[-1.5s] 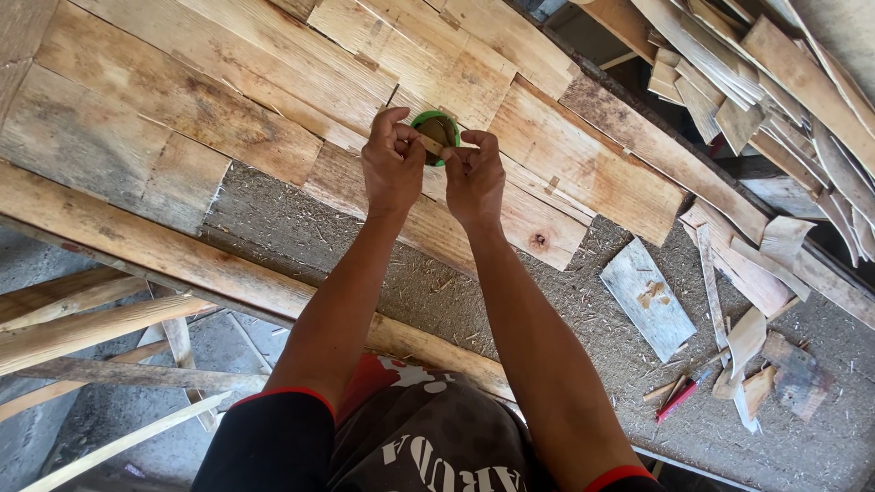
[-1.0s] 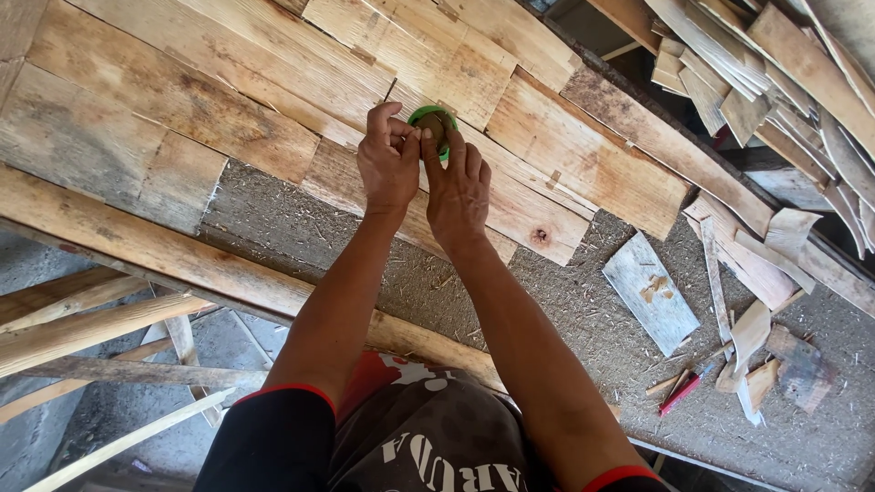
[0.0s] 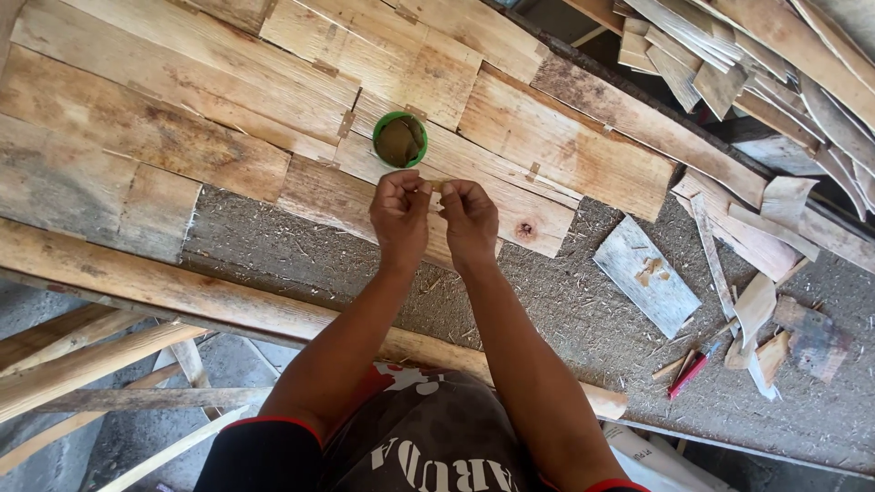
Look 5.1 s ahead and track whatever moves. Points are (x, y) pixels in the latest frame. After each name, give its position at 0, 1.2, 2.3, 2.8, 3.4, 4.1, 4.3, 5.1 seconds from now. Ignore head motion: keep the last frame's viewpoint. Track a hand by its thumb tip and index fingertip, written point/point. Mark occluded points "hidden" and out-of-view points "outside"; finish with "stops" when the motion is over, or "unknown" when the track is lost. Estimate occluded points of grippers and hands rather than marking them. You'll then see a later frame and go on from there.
small brown tape strip: (433, 186) (512, 260) (487, 91) (483, 92) (482, 91) (483, 88) (480, 88) hidden
left hand: (428, 185)/(417, 173) (502, 141)/(473, 96) (487, 132)/(472, 86) stops
right hand: (445, 186)/(442, 190) (521, 263)/(519, 265) (491, 87)/(493, 84) (485, 87)/(492, 90) (482, 89)/(490, 89) (479, 83)/(500, 75) stops

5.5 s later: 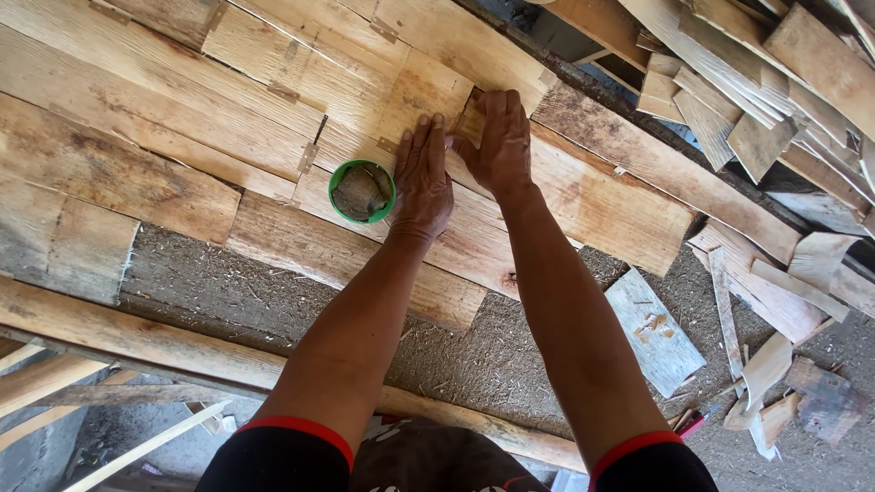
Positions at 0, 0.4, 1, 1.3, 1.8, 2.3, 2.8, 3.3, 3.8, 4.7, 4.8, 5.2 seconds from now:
green plastic cup with sponge: (361, 191) (361, 191) (361, 191) (361, 191) (361, 191) (361, 191) (347, 182) (422, 68) (433, 70) (438, 76) stops
left hand: (436, 160)/(438, 118) (446, 168)/(449, 128) (448, 166)/(448, 125) (449, 164)/(448, 125) (437, 159)/(436, 115) (449, 153)/(452, 128) (458, 167)/(449, 122) (464, 164)/(453, 113) (460, 156)/(446, 114) (456, 150)/(442, 114) (458, 149)/(444, 113) (459, 192)/(440, 155)
right hand: (449, 140)/(480, 103) (457, 140)/(486, 102) (458, 134)/(490, 99) (468, 115)/(492, 102) (458, 112)/(489, 94) (424, 147)/(450, 107) (353, 221)/(347, 140) (409, 97)/(445, 22) (423, 107)/(444, 23) (478, 274)/(492, 255) (475, 324)/(487, 304) (486, 405)/(495, 389)

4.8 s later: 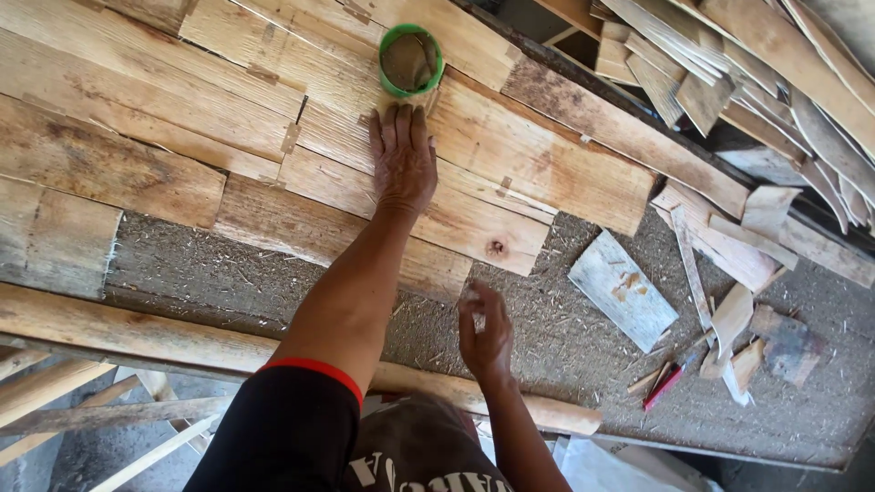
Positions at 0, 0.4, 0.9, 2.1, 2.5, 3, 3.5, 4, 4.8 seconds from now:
small brown tape strip: hidden hidden hidden hidden hidden (635, 273) (573, 311) (490, 362) (440, 308)
left hand: (435, 140)/(418, 107) (438, 176)/(418, 142) (358, 377)/(353, 360) (316, 456)/(307, 454) (317, 444)/(309, 445) (321, 436)/(314, 435) (449, 393)/(444, 386) (477, 343)/(475, 340) (433, 307)/(433, 289)
right hand: (466, 305)/(475, 284) (484, 386)/(492, 370) (509, 377)/(512, 372) (635, 266)/(636, 264) (629, 262)/(633, 264) (639, 279)/(643, 279) (590, 322)/(588, 321) (503, 377)/(509, 375) (445, 305)/(444, 295)

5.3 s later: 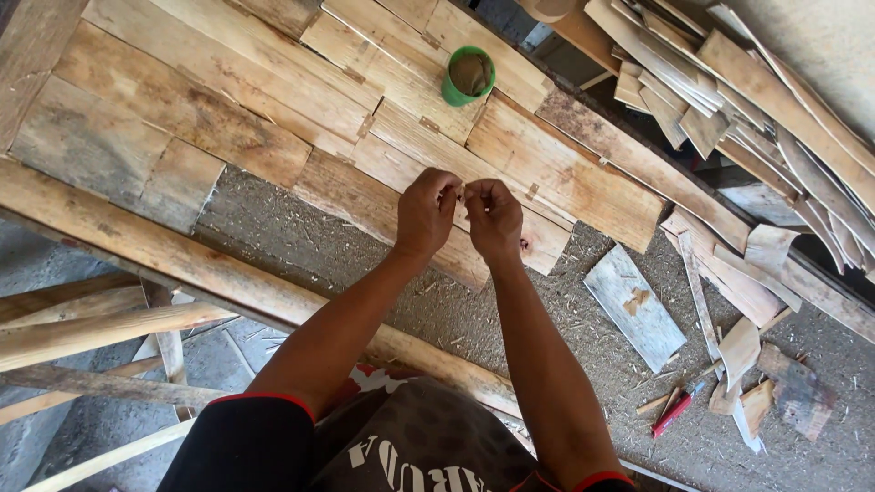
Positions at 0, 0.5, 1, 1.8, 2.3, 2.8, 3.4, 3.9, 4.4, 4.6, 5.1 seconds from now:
small brown tape strip: (461, 194) (463, 65) (464, 45) (471, 35) (455, 36) (451, 29) (449, 105) (464, 157) (488, 141) (479, 133) (466, 131)
left hand: (455, 187)/(456, 182) (463, 79)/(454, 64) (475, 56)/(434, 52) (462, 41)/(443, 38) (460, 55)/(452, 36) (453, 46)/(442, 29) (448, 124)/(443, 115) (460, 166)/(457, 155) (461, 175)/(455, 148) stops
right hand: (468, 191)/(468, 191) (474, 81)/(480, 71) (483, 67)/(504, 59) (495, 66)/(515, 54) (483, 66)/(501, 50) (471, 108)/(461, 50) (464, 131)/(466, 132) (473, 174)/(471, 179) (496, 155)/(498, 164) (488, 146)/(491, 153) (474, 147)/(478, 156)

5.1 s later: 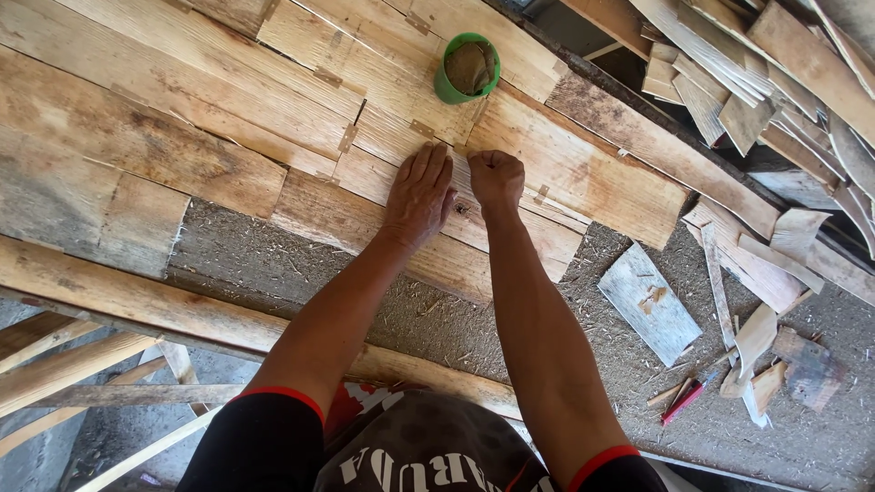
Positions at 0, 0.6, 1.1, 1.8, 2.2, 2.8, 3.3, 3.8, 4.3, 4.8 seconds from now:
left hand: (455, 190)/(447, 154) (452, 193)/(452, 147) (450, 192)/(451, 146) (451, 189)/(455, 143) (451, 192)/(446, 141) (450, 185)/(445, 141) (451, 188)/(440, 139) (447, 179)/(443, 142) (448, 181)/(450, 136) (449, 179)/(449, 134)
right hand: (471, 152)/(475, 160) (469, 154)/(475, 164) (491, 171)/(488, 164) (459, 196)/(467, 152) (453, 192)/(474, 154) (451, 191)/(463, 151) (450, 191)/(479, 144) (446, 178)/(457, 139) (456, 182)/(464, 139) (452, 183)/(462, 144)

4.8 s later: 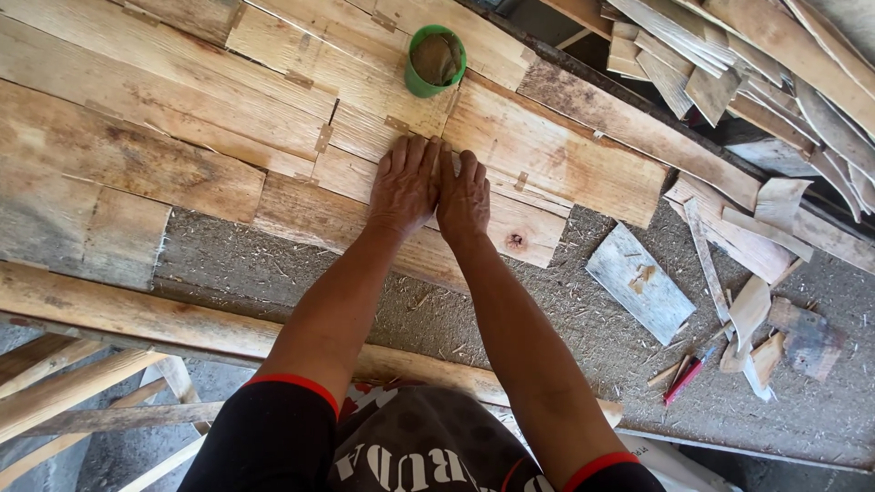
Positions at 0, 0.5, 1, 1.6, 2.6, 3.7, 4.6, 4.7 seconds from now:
small brown tape strip: hidden hidden hidden hidden (632, 294) (531, 369) (465, 282) (461, 257)
left hand: (437, 179)/(433, 135) (438, 176)/(423, 136) (394, 276)/(384, 253) (326, 445)/(311, 437) (326, 459)/(329, 463) (487, 408)/(478, 401) (456, 276)/(456, 274) (455, 250)/(457, 247)
right hand: (440, 183)/(447, 144) (480, 233)/(484, 198) (542, 355)/(549, 335) (578, 368)/(587, 354) (630, 303)/(638, 301) (537, 370)/(533, 368) (472, 285)/(471, 280) (470, 254)/(469, 251)

